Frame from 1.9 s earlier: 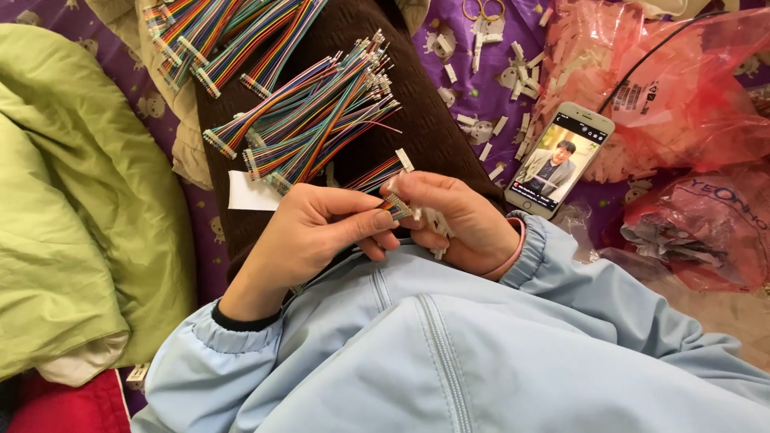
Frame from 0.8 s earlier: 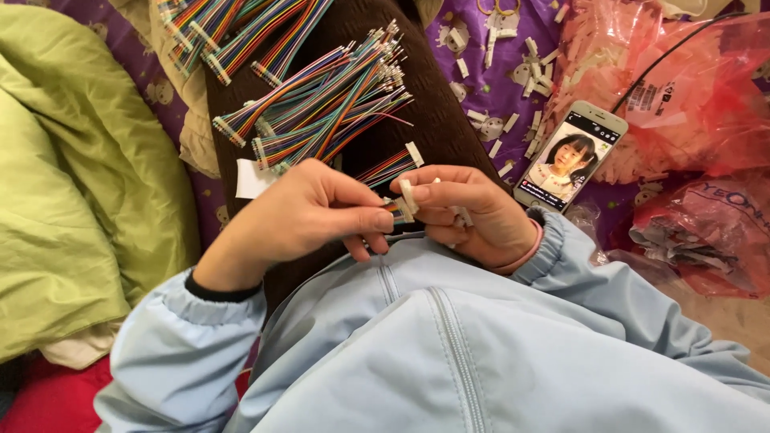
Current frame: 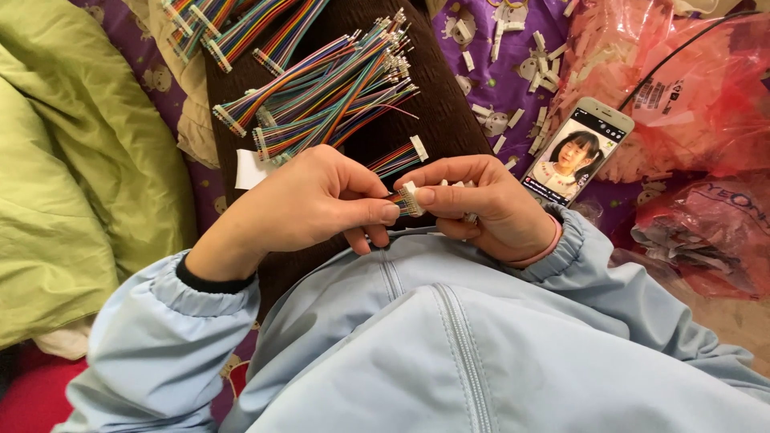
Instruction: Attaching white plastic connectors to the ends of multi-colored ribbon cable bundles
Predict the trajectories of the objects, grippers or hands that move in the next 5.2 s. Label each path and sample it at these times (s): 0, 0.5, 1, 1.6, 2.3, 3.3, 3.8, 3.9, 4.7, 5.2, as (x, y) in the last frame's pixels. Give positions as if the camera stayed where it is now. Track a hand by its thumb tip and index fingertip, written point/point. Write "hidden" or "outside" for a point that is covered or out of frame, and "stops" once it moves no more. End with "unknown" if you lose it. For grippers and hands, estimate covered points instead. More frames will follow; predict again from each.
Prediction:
multi-colored ribbon cable: (387, 204) (383, 203) (382, 207) (381, 205) (379, 203) (373, 207) (372, 192) (376, 190) (363, 194) (335, 198)
white plastic connector: (411, 198) (408, 196) (406, 201) (404, 201) (400, 197) (397, 196) (401, 185) (403, 183) (405, 170) (407, 167)
handful of white plastic connectors: (464, 202) (455, 187) (450, 190) (448, 190) (443, 188) (440, 190) (442, 184) (446, 184) (448, 177) (450, 190)
left hand: (387, 214)/(395, 225) (382, 213)/(392, 229) (384, 217)/(390, 229) (386, 219)/(388, 232) (378, 211)/(382, 226) (374, 203)/(380, 229) (380, 192)/(379, 210) (381, 190)/(379, 207) (397, 207)/(397, 169) (386, 191)/(392, 181)
right hand: (423, 201)/(406, 185) (419, 199)/(406, 183) (414, 203)/(406, 188) (409, 200)/(404, 188) (405, 199)/(400, 190) (398, 197)/(397, 189) (405, 185)/(401, 175) (406, 183)/(401, 174) (416, 176)/(406, 166) (417, 173)/(404, 166)

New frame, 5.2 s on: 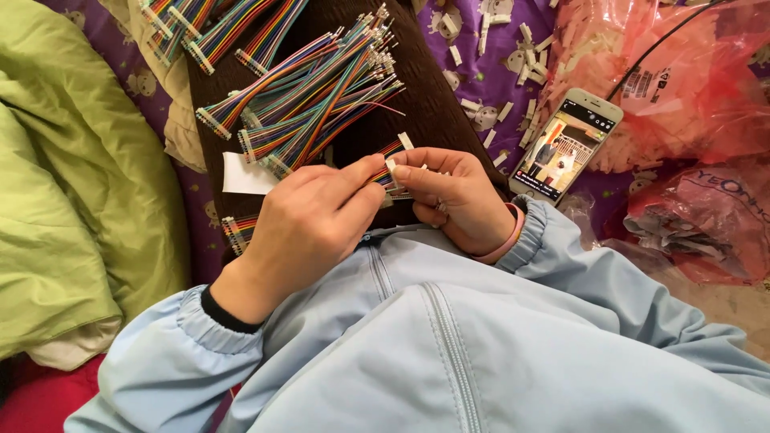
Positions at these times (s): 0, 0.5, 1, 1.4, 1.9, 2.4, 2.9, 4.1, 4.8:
multi-colored ribbon cable: (319, 204) (313, 202) (312, 204) (309, 208) (345, 187) stops
white plastic connector: (392, 170) (394, 172) (393, 175) (391, 174) (409, 150) stops
multi-colored ribbon cable: (313, 124) (313, 124) (313, 124) (313, 124) (313, 124) (305, 76) (317, 98) (513, 103) (414, 101)
handful of white plastic connectors: (438, 190) (438, 187) (437, 192) (434, 184) (454, 202) hidden hidden (489, 213) (456, 224)
left hand: (371, 195)/(377, 185) (367, 195)/(366, 188) (367, 191)/(366, 189) (375, 195)/(370, 197) (369, 164)/(367, 144) (272, 104)/(264, 88) (272, 96)/(255, 58) (414, 121)/(431, 107) (431, 144)/(451, 123)
right hand: (404, 174)/(391, 168) (406, 175)/(393, 166) (405, 178)/(394, 167) (402, 177)/(393, 167) (436, 147)/(420, 161) (408, 164)/(386, 172) (394, 199)/(363, 215) (464, 163)/(456, 202) (416, 221)/(390, 225)

